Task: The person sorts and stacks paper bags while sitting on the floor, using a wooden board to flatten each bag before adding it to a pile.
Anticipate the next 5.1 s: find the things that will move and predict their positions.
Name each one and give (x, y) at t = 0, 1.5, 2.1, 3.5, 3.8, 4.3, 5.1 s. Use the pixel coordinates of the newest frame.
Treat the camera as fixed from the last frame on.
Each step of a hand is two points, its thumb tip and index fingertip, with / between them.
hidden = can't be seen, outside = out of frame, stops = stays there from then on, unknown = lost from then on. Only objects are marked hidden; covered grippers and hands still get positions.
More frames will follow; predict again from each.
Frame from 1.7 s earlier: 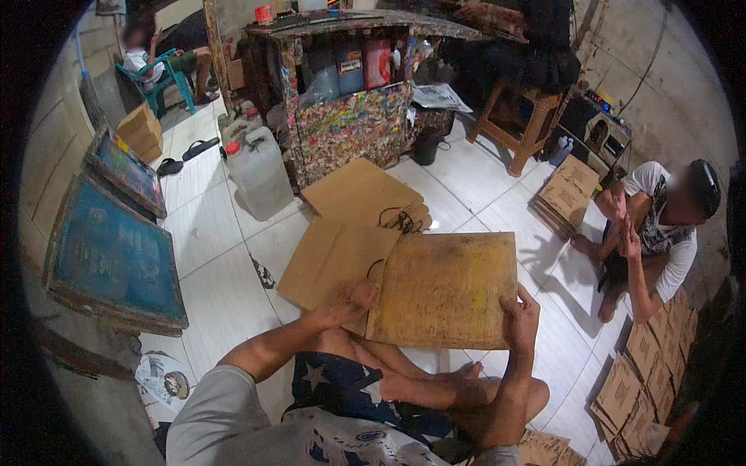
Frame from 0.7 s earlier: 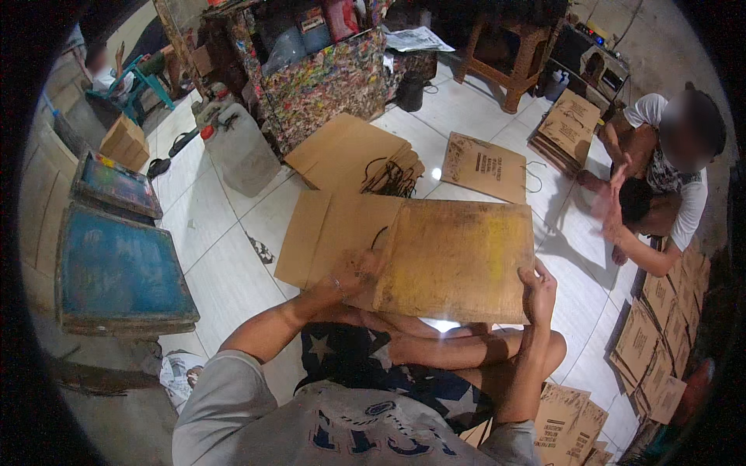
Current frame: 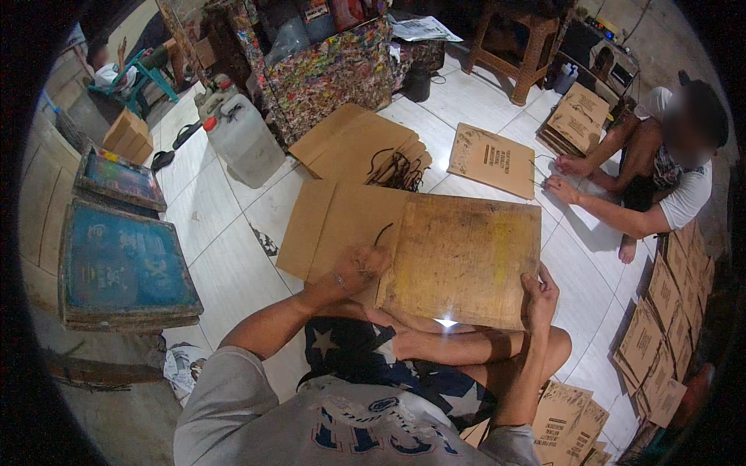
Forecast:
yellow-stained wooden board: (462, 260) (455, 272) (483, 251) hidden hidden hidden hidden
worn wooden board: hidden (490, 193) (490, 193) (490, 193) (490, 193) (490, 193) (457, 253)
brown paper bag: (340, 233) (378, 257) (399, 247) outside outside stops
left hand: (377, 267)/(385, 255) (400, 327)/(412, 303) (334, 245)/(344, 240) (356, 247)/(351, 236) (351, 246)/(345, 237) (351, 248)/(347, 239) (366, 152)/(366, 153)
right hand: (526, 274)/(529, 258) (438, 290)/(444, 277) (484, 264)/(487, 249) outside outside (436, 279)/(451, 263) (485, 277)/(513, 266)

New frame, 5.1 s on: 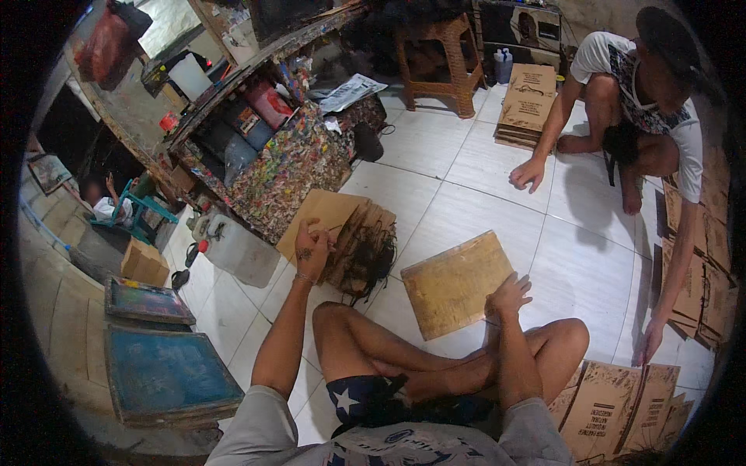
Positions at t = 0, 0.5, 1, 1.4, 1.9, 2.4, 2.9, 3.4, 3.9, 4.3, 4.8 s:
worn wooden board: (459, 284) (465, 282) (465, 284) (461, 282) (474, 323) (448, 314) (444, 316) (430, 325) (443, 326) (451, 318) (476, 291)
brown paper bag: (317, 227) (320, 246) (318, 254) (330, 310) (334, 318) (331, 316) (333, 323) (338, 322) (368, 331) (375, 323) (393, 307)
left hand: (330, 232)/(332, 232) (348, 286)/(329, 257) (338, 273)/(331, 267) (347, 303)/(344, 299) (371, 329)/(365, 320) (372, 328)/(367, 327) (371, 331)/(368, 334) (390, 345)/(386, 341) (447, 432)/(461, 419) (339, 330)/(311, 307) (328, 306)/(319, 287)
right hand: (492, 297)/(516, 276) (494, 298)/(520, 276) (497, 303)/(523, 288) (501, 283)/(501, 272) (538, 326)/(538, 306) (509, 317)/(508, 300) (502, 319)/(503, 304) (465, 340)/(468, 324) (433, 352)/(438, 337) (444, 345)/(447, 327) (465, 324)/(471, 306)

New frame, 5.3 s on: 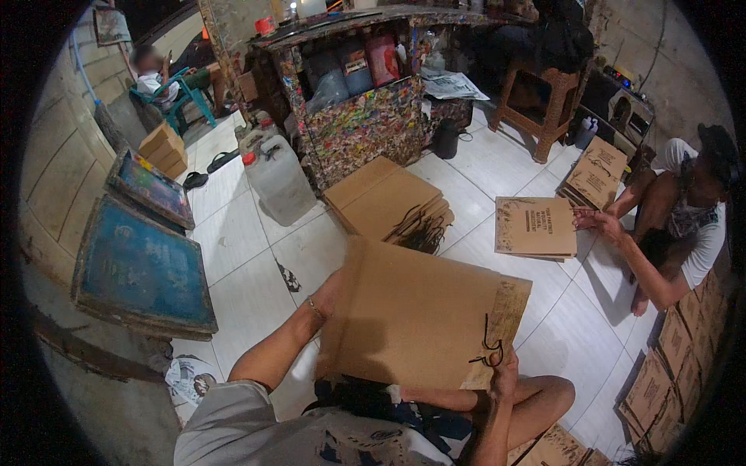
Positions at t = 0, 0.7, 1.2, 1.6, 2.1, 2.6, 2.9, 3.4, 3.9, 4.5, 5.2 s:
yellow-stained wooden board: hidden hidden hidden hidden hidden (499, 280) (499, 280) (499, 280) (499, 280) (460, 317) (453, 307)
brown paper bag: (414, 317) (406, 315) (418, 316) (419, 317) (434, 296) (431, 279) (459, 206) (499, 71) hidden hidden hidden
left hand: (357, 264)/(380, 273) (321, 305)/(344, 309) (349, 314)/(357, 307) (365, 331)/(367, 310) (368, 313)/(378, 293) (361, 275)/(363, 267) (370, 246)/(383, 244) (365, 324)/(372, 325) (389, 329)/(393, 327) (437, 334)/(422, 322) (376, 221)/(369, 211)
right hand: (492, 353)/(495, 337) (486, 353)/(491, 337) (499, 352)/(502, 336) (502, 340)/(493, 332) (489, 339)/(509, 319) (466, 331)/(489, 316) (503, 254)/(510, 241) (546, 108)/(541, 103) (466, 332)/(482, 322) (488, 330)/(505, 329) (491, 318)/(492, 313)

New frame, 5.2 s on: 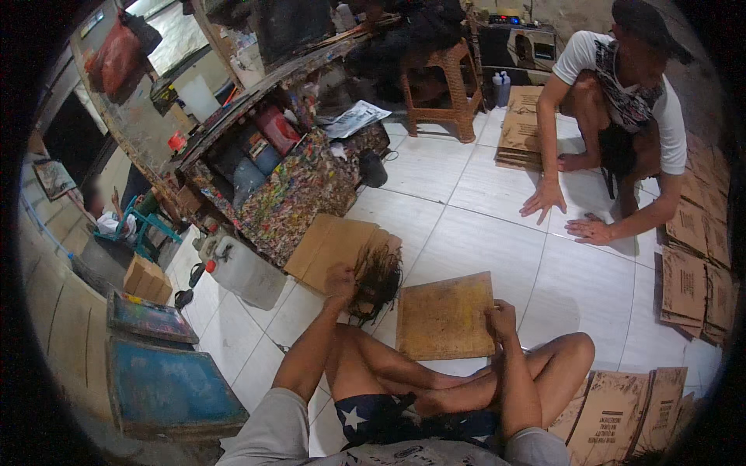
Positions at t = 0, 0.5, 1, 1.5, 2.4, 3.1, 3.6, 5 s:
yellow-stained wooden board: (445, 316) (448, 316) (448, 311) (442, 320) (454, 313) (451, 329) (455, 329) (445, 333)
brown paper bag: (330, 250) (346, 258) (335, 255) (333, 277) (340, 312) (343, 324) (347, 331) (343, 330)
left hand: (347, 269)/(338, 263) (347, 261)/(344, 255) (351, 284)/(340, 277) (360, 311)/(357, 311) (387, 324)/(384, 325) (383, 352)/(387, 343) (386, 353)/(385, 351) (391, 348)/(388, 346)
right hand: (489, 309)/(489, 303) (489, 308)/(489, 306) (485, 312)/(487, 296) (502, 307)/(495, 298) (507, 309)/(501, 295) (511, 323)/(509, 311) (510, 323)/(508, 312) (499, 340)/(499, 330)

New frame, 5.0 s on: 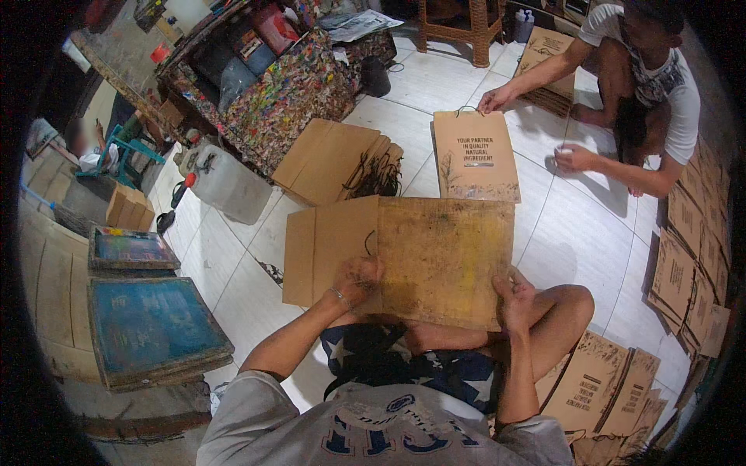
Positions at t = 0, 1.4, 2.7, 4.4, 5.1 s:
yellow-stained wooden board: (443, 261) (479, 225) hidden hidden hidden
worn wooden board: hidden (515, 196) (515, 196) (515, 196) (456, 235)
brown paper bag: (332, 250) (383, 244) (398, 242) outside hidden
left hand: (378, 272)/(376, 270) (309, 258)/(321, 248) (342, 258)/(342, 248) (374, 199)/(380, 197) (417, 258)/(402, 259)
right hand: (499, 276)/(499, 264) (480, 252)/(479, 239) (504, 241)/(511, 223) outside (487, 237)/(498, 234)

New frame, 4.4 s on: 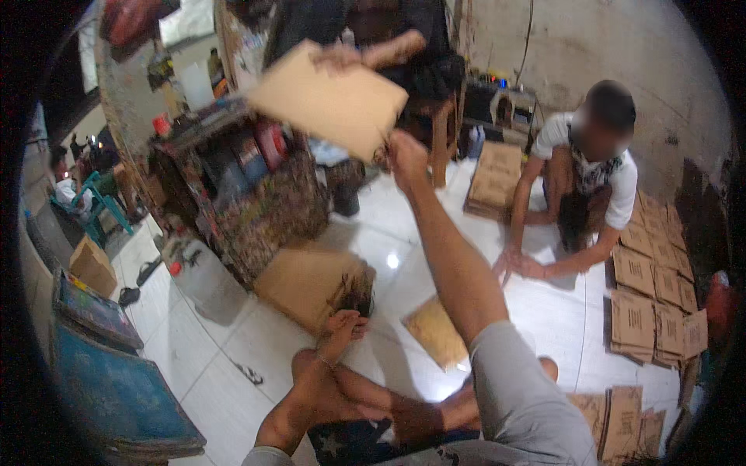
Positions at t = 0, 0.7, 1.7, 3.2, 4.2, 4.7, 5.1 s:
worn wooden board: (436, 331) (421, 341) (423, 348) (412, 350) (468, 328) (458, 332) (448, 351)
brown paper bag: (329, 99) hidden hidden hidden hidden (427, 250) (427, 250)
brown paper bag: (309, 283) (309, 283) (311, 281) (317, 286) (339, 326) (334, 338) (344, 352)
left hand: (354, 314)/(357, 313) (385, 365)/(370, 366) (311, 304)/(308, 294) (307, 294)/(301, 285) (364, 326)/(362, 325) (379, 353)/(378, 350) (377, 362)/(375, 355)
right hand: (392, 138)/(393, 133) (450, 339)/(459, 335) (465, 343)/(479, 336) (456, 345)/(464, 347) (530, 321)/(523, 311) (514, 321)/(506, 315) (511, 346)/(505, 336)

